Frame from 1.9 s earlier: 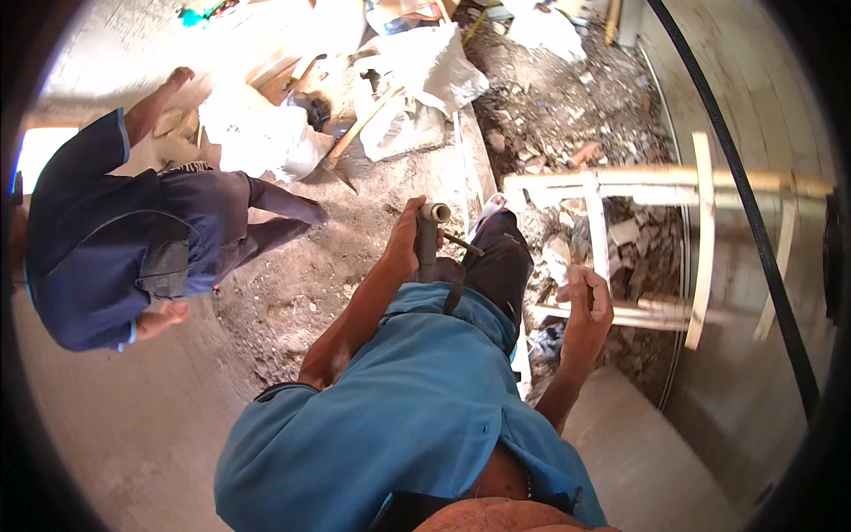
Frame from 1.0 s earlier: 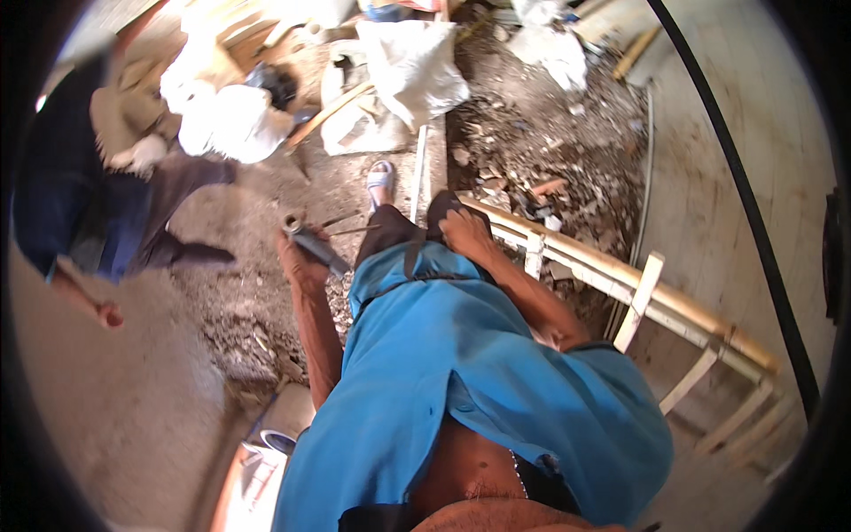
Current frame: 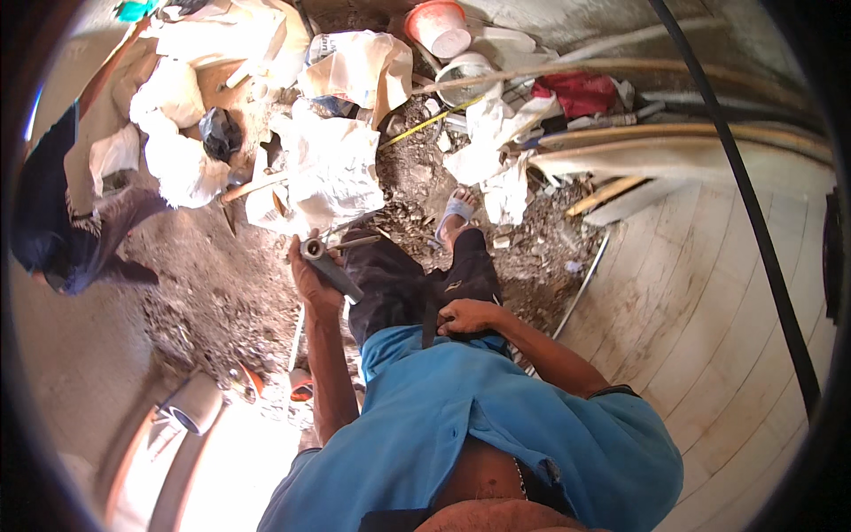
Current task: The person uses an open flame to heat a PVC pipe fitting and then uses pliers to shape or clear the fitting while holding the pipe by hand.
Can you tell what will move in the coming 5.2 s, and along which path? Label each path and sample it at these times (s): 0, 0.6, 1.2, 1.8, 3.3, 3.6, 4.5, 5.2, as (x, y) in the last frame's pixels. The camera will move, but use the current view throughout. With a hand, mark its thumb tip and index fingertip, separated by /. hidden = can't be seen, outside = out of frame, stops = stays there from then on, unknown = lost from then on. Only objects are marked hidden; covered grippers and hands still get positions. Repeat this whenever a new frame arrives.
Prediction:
gray PVC tee fitting: (327, 265) (415, 271) (431, 253) (414, 204) (373, 95) (385, 97) (422, 268) (404, 257)
long metal pliers: (348, 235) (388, 272) (401, 248) (408, 234) stops
strip of brown paper: hidden hidden hidden (438, 94) (412, 109) (425, 125) (414, 225) (386, 245)
printed paper cement bag: (356, 73) (356, 73) (376, 58) (378, 83) (342, 76) (344, 96) (378, 183) (378, 183)
left hand: (292, 237)/(316, 230) (389, 269)/(399, 260) (422, 246)/(419, 256) (405, 184)/(403, 185) (380, 67)/(370, 69) (396, 78)/(388, 77) (410, 241)/(398, 232) (382, 249)/(379, 248)
right hand: (442, 333)/(440, 328) (427, 145)/(437, 142) (399, 108)/(401, 102) (449, 85)/(455, 69) (414, 117)/(411, 125) (436, 147)/(435, 144) (383, 214)/(383, 207) (365, 257)/(364, 254)

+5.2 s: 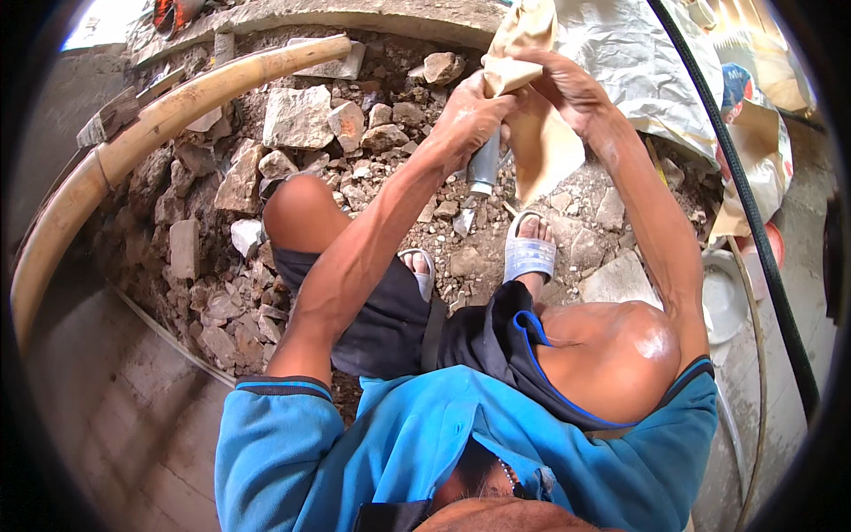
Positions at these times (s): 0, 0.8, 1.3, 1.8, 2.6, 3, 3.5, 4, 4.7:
gray PVC tee fitting: (484, 160) (295, 108) (316, 102) (360, 83) (377, 148) (462, 218) (480, 214) (440, 211) (402, 198)
strip of brown paper: (532, 113) (403, 126) (341, 115) (430, 81) (512, 162) (497, 181) (486, 166) (465, 174) (401, 137)
left hand: (529, 100)/(511, 94) (244, 121)/(256, 117) (283, 103)/(292, 96) (377, 92)/(343, 83) (379, 151)/(374, 155) (461, 189)/(465, 195) (493, 206)/(480, 211) (432, 181)/(456, 193) (416, 202)/(394, 194)
right hand: (514, 49)/(500, 53) (368, 133)/(362, 129) (339, 138)/(318, 113) (387, 42)/(394, 53) (552, 66)/(537, 96) (518, 96)/(502, 122) (501, 100)/(494, 107) (486, 108)/(462, 117) (546, 101)/(541, 112)

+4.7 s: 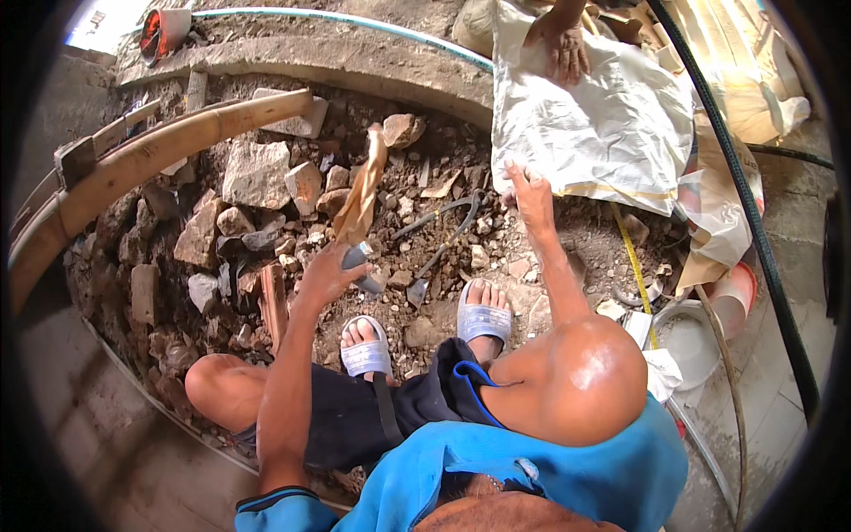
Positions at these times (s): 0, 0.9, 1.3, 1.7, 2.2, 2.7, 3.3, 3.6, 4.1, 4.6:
gray PVC tee fitting: (358, 263) (349, 248) (347, 234) (357, 258) (335, 236) (305, 271) (314, 284) stops
strip of brown paper: (359, 199) (329, 194) (332, 191) (339, 198) (337, 193) (342, 204) (356, 226) stops
red lighter: hidden (320, 93) (397, 135) (448, 168) (427, 210) (428, 212) (419, 218) stops
left hand: (371, 269)/(350, 259) (357, 248)/(335, 234) (354, 226)/(335, 225) (359, 257)/(336, 240) (343, 240)/(334, 235) (301, 288)/(297, 247) (309, 304)/(307, 260) stops
right hand: (509, 164)/(503, 175) (350, 137)/(340, 74) (360, 109)/(347, 77) (438, 174)/(443, 173) (432, 176)/(429, 220) (426, 187)/(431, 219) (426, 198)/(422, 228) stops

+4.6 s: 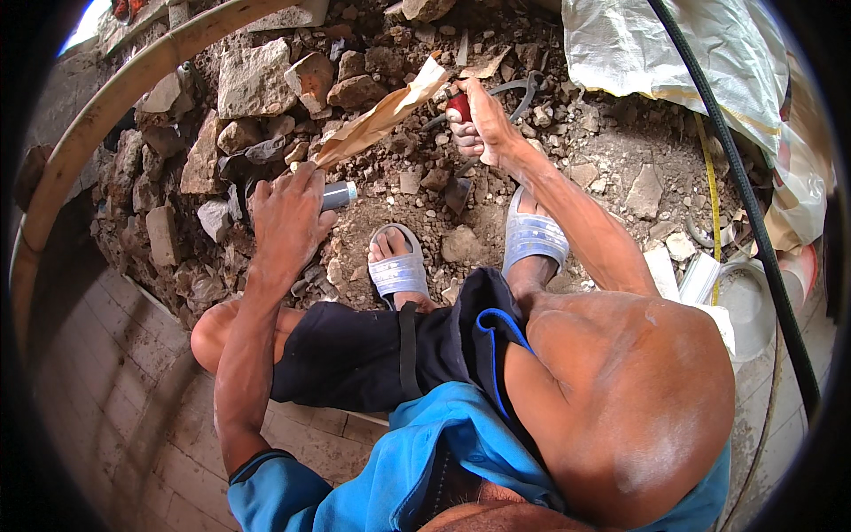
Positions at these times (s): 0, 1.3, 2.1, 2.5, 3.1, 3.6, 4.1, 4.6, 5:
gray PVC tee fitting: (328, 197) (330, 199) (330, 199) (330, 200) (331, 200) (331, 198) (356, 169) (344, 160) (414, 107)
strip of brown paper: (374, 118) (372, 123) (373, 124) (374, 124) (375, 124) (371, 127) (383, 115) (372, 107) (347, 120)
red lighter: (459, 104) (456, 105) (456, 107) (456, 108) (456, 109) (455, 115) (499, 61) (511, 70) (511, 70)
left hand: (324, 222)/(317, 173) (323, 225)/(318, 174) (324, 225)/(318, 176) (325, 223)/(319, 180) (326, 225)/(320, 175) (329, 222)/(321, 176) (364, 183)/(352, 157) (357, 170)/(339, 142) (414, 88)/(408, 97)
right hand: (462, 81)/(459, 118) (462, 82)/(461, 119) (460, 83)/(460, 118) (460, 84)/(459, 120) (461, 88)/(459, 123) (463, 89)/(450, 125) (495, 64)/(503, 59) (498, 104)/(501, 93) (446, 143)/(457, 112)

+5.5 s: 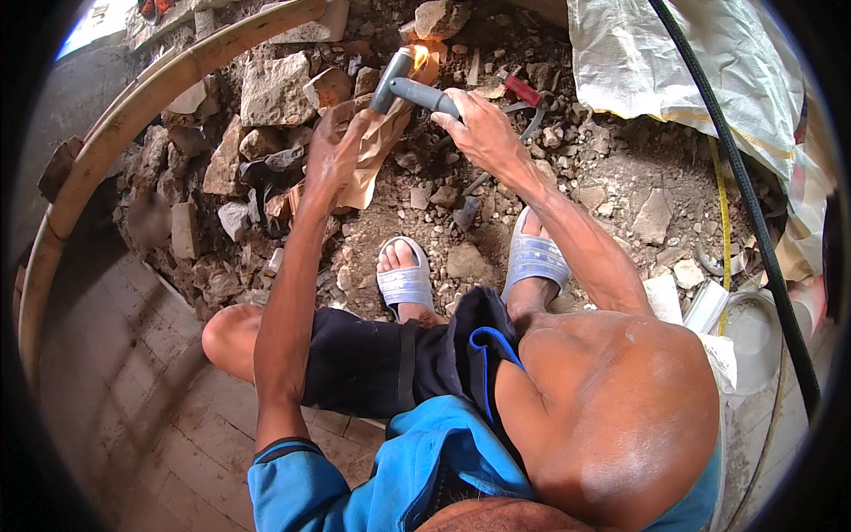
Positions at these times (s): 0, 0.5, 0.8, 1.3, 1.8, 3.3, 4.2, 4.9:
gray PVC tee fitting: (406, 88) (410, 76) (405, 76) (407, 76) (406, 80) (380, 67) (380, 71) (377, 74)
long metal pliers: (527, 118) (527, 118) (527, 118) (527, 118) (527, 118) (527, 118) (527, 118) (546, 108)
left hand: (370, 110)/(355, 107) (381, 87)/(367, 87) (379, 90)/(364, 89) (383, 91)/(372, 86) (378, 93)/(374, 94) (377, 44)/(365, 57) (377, 49)/(361, 60) (383, 57)/(355, 55)
right hand: (441, 116)/(453, 99) (432, 109)/(447, 94) (430, 108)/(449, 101) (429, 109)/(447, 95) (426, 117)/(444, 100) (452, 207)/(453, 183) (493, 162)/(506, 158) (561, 131)/(573, 106)

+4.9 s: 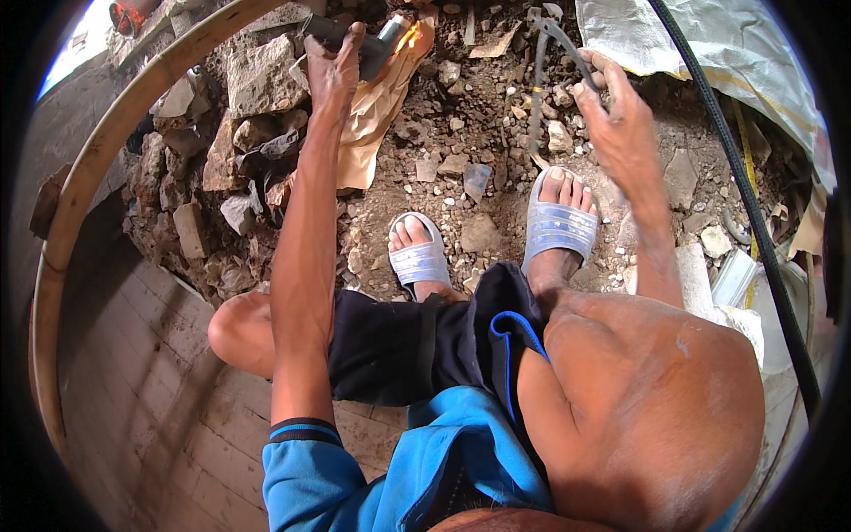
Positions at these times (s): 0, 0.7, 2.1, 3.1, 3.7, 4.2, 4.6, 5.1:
gray PVC tee fitting: (366, 44) (366, 48) (359, 42) (376, 47) (358, 42) (357, 66) (365, 47) (360, 70)
long metal pliers: (555, 56) (541, 92) stops
left hand: (369, 25)/(339, 28) (386, 48)/(353, 44) (377, 40)/(344, 44) (349, 40)/(355, 55) (363, 41)/(334, 39) (387, 80)/(357, 60) (345, 92)/(363, 87) (366, 99)/(385, 91)
right hand: (575, 87)/(585, 59) (563, 113)/(577, 85) stops

